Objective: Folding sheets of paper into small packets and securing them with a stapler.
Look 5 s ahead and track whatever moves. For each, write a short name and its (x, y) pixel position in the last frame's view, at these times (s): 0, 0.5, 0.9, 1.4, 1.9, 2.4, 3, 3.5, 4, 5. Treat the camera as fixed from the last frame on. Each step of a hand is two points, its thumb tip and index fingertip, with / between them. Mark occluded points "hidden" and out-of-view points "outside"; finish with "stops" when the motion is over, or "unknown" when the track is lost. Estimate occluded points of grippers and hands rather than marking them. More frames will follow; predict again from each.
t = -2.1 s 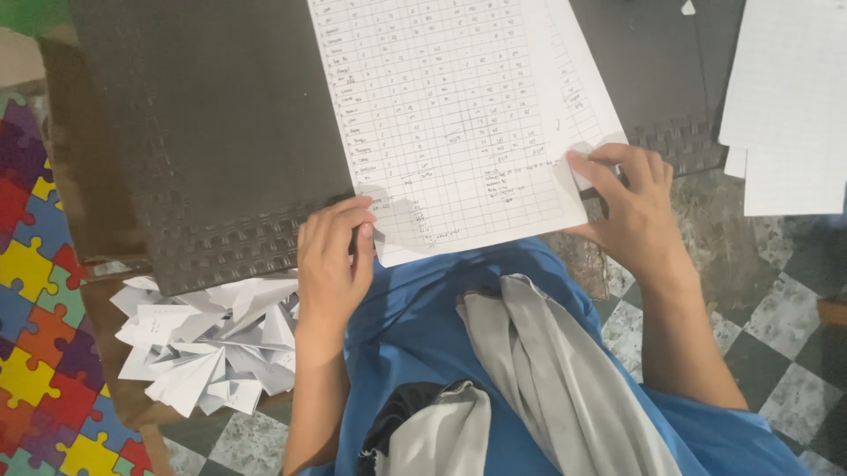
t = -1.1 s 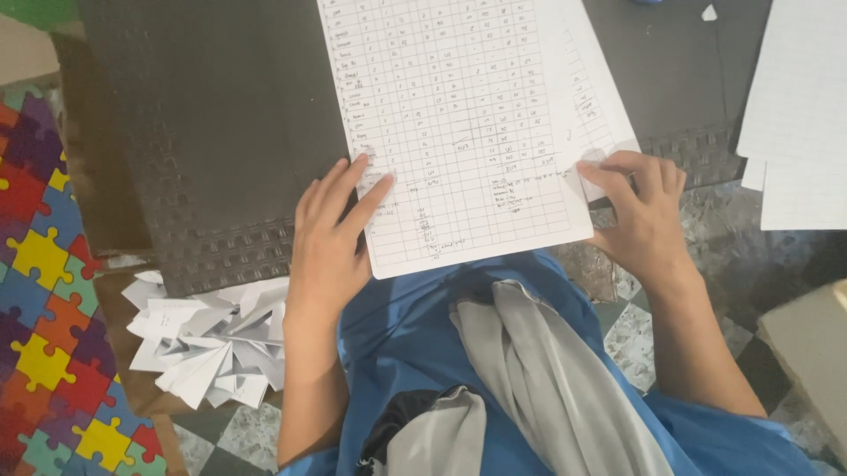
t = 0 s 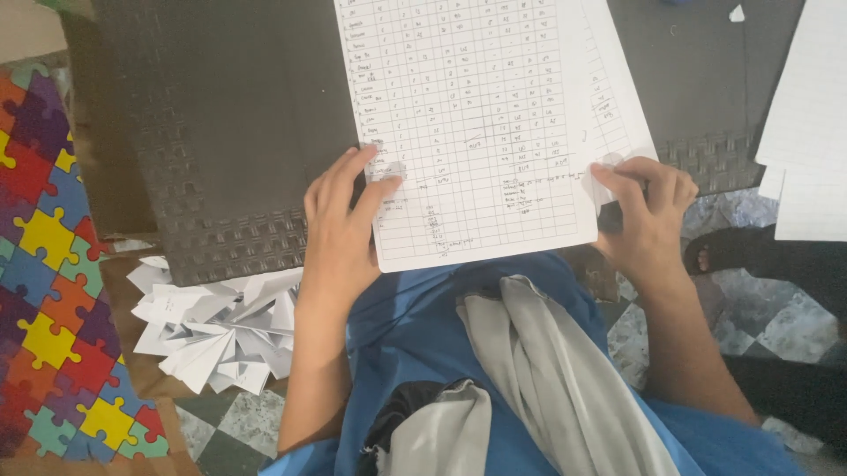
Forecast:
white printed bakery form sheet: (461, 106) (464, 109) (470, 107) (469, 105) (480, 143) (471, 148) (509, 186) (487, 175) (469, 107) (470, 104)
left hand: (412, 219)/(396, 183) (415, 220)/(398, 189) (418, 218)/(400, 185) (414, 217)/(402, 189) (383, 257)/(408, 229) (346, 192)/(334, 136) (345, 149)/(355, 105) (390, 252)/(386, 234) (376, 196)/(372, 163) (370, 187)/(370, 155)
right hand: (557, 209)/(599, 170) (554, 211)/(599, 173) (561, 201)/(601, 172) (586, 198)/(613, 134) (631, 144)/(619, 143) (565, 217)/(565, 180) (602, 237)/(598, 200) (587, 176)/(580, 165) (577, 118)/(572, 96) (585, 109)/(569, 83)

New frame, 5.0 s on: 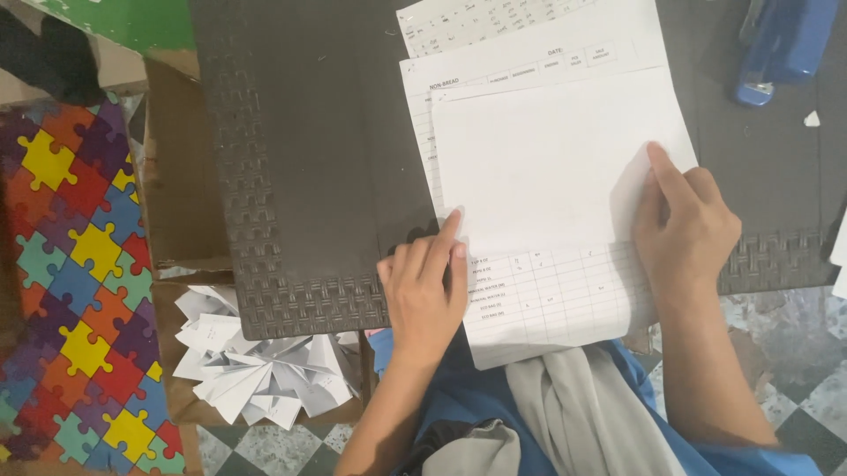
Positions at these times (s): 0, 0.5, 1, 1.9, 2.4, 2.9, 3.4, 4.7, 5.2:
left hand: (457, 246)/(459, 216) (457, 243)/(457, 212) (454, 239)/(457, 202) (476, 180)/(461, 129) (478, 183)/(460, 122) (478, 180)/(443, 120) (481, 165)/(449, 108) (480, 170)/(442, 109) (478, 170)/(440, 112)
right hand: (666, 175)/(651, 151) (675, 180)/(652, 135) (676, 182)/(651, 133) (666, 178)/(652, 130) (657, 179)/(648, 132) (671, 177)/(651, 134) (661, 180)/(653, 139) (666, 168)/(672, 136) (663, 176)/(671, 136)

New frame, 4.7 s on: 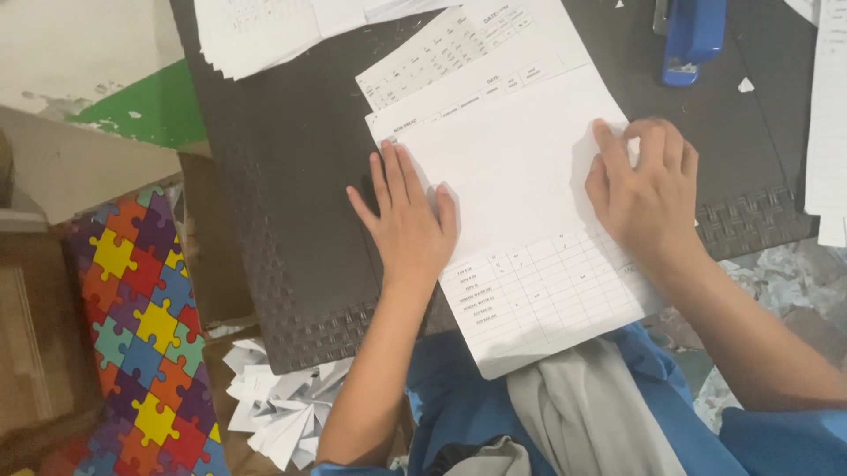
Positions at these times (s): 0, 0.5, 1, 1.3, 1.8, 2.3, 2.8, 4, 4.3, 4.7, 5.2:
white printed bakery form sheet: (513, 169) (513, 170) (511, 170) (520, 168) (509, 180) (509, 184) (518, 186) (513, 223) (518, 247) (524, 211) (510, 204)
left hand: (441, 188)/(398, 145) (440, 189)/(397, 148) (597, 181)/(589, 126) (483, 205)/(478, 158) (462, 221)/(455, 172) (463, 218)/(450, 171) (464, 220)/(453, 172) (489, 296)/(488, 278) (451, 308)/(452, 298) (438, 267)/(439, 272) (433, 242)/(440, 218)
right hand: (606, 155)/(601, 127) (607, 162)/(604, 127) (605, 167)/(606, 129) (601, 166)/(600, 128) (509, 145)/(513, 92) (488, 198)/(484, 143) (596, 290)/(579, 245) (551, 324)/(546, 293) (606, 303)/(583, 276) (583, 209)/(627, 226) (557, 195)/(560, 156)

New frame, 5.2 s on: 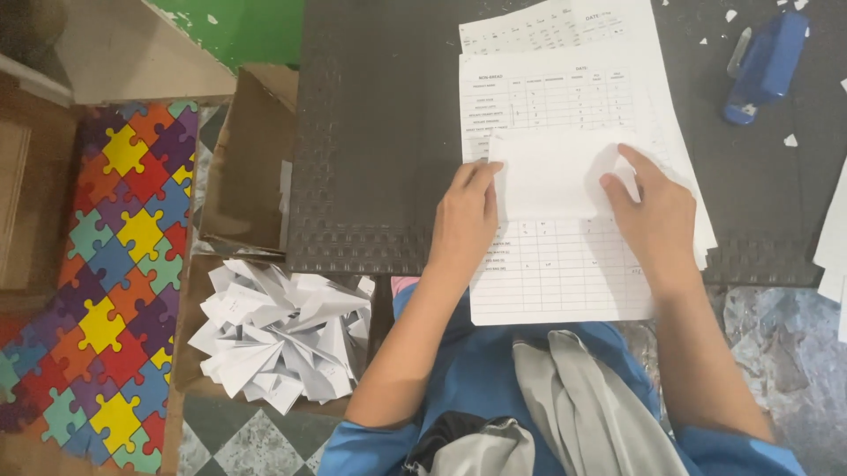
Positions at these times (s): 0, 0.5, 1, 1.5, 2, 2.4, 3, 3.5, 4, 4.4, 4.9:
white printed bakery form sheet: (566, 175) (569, 169) (571, 162) (574, 161) (576, 161) (577, 159) (574, 174) (606, 183) (625, 313) (630, 356) (629, 365)
left hand: (487, 186)/(500, 167) (495, 163)/(514, 142) (499, 138)/(518, 124) (503, 134)/(508, 110) (504, 127)/(504, 113) (508, 129)/(520, 108) (505, 146)/(516, 118) (525, 166)/(534, 146) (592, 282)/(583, 234) (587, 321)/(591, 312) (581, 337)/(589, 320)
right hand: (610, 179)/(620, 149) (628, 172)/(625, 146) (632, 171)/(633, 143) (637, 169)/(639, 149) (638, 168)/(641, 151) (638, 167)/(639, 154) (635, 176)/(636, 158) (517, 265)/(538, 185) (664, 264)/(672, 258) (696, 308)/(683, 275) (704, 304)/(685, 293)

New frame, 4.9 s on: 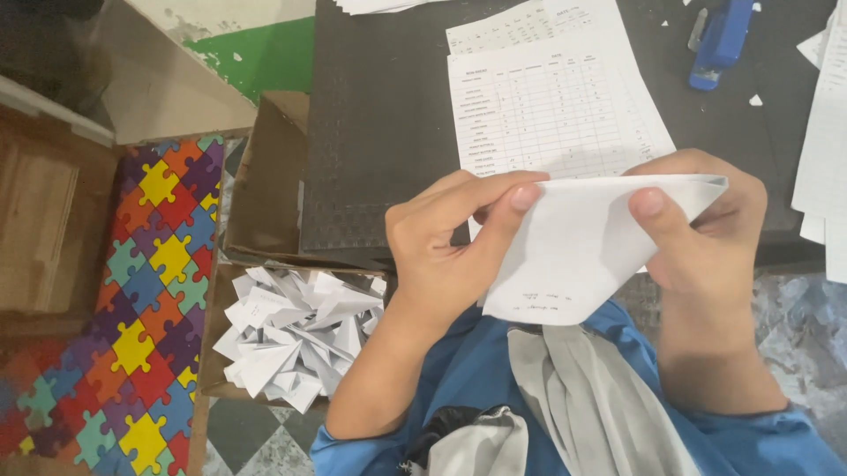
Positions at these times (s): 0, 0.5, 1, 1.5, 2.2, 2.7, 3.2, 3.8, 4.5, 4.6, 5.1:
white printed bakery form sheet: (582, 241) (574, 188) (542, 176) (556, 167) (562, 166) (453, 153) (479, 147) (472, 168) (483, 196) (482, 200) (442, 161)
blue stapler: (721, 40) (721, 40) (721, 40) (721, 40) (721, 40) (732, 16) (725, 39) (676, 232) (675, 269) (668, 277) (676, 356)
left hand: (526, 191)/(536, 187) (504, 136)/(510, 154) (486, 124)/(490, 141) (492, 152)/(494, 152) (502, 174)/(501, 165) (383, 166)/(384, 158) (456, 64)/(459, 85) (496, 69)/(493, 96) (517, 100)/(509, 126) (519, 105)/(510, 129) (470, 60)/(460, 86)
right hand: (644, 189)/(636, 194) (675, 115)/(645, 147) (606, 93)/(584, 110) (651, 116)/(666, 79) (647, 123)/(659, 105) (734, 30)/outside (755, 63)/(778, 1) (699, 235)/(705, 250) (729, 269)/(743, 270) (721, 275)/(735, 294) (684, 328)/(695, 336)

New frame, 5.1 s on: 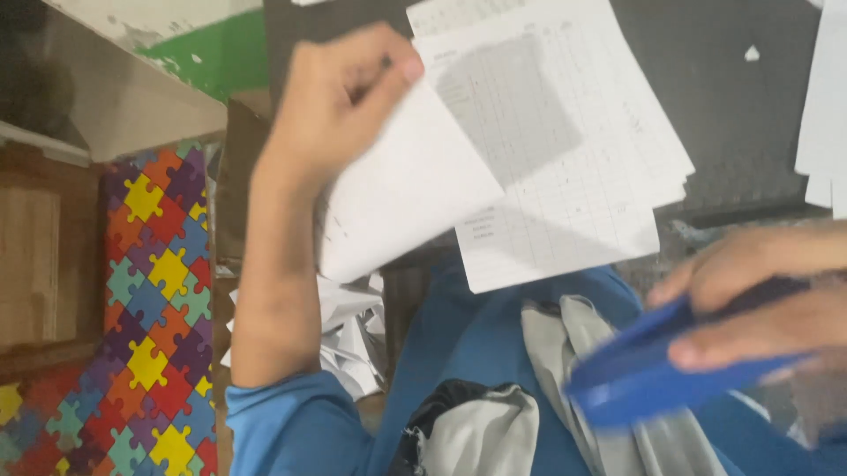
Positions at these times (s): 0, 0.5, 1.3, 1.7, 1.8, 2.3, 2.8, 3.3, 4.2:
white printed bakery form sheet: (404, 182) (446, 182) (545, 170) (520, 134) (524, 131) (536, 138) (534, 142) (549, 137) (535, 137)
blue stapler: (682, 354) (724, 5) (712, 36) stops
left hand: (418, 65)/(412, 93) (439, 74)/(441, 97) (458, 146)/(462, 149) (450, 79)/(449, 97) (455, 84)/(453, 91) (529, 115)/(526, 73) (532, 119)/(532, 78) (537, 123)/(536, 80) (531, 119)/(528, 79)
right hand: (688, 327)/(701, 330) (731, 30)/outside (648, 64)/(651, 87) (547, 39)/(554, 44) (543, 47)/(550, 51) (561, 69)/(555, 89) (542, 146)/(538, 93) (579, 215)/(581, 169) (675, 91)/(662, 96)

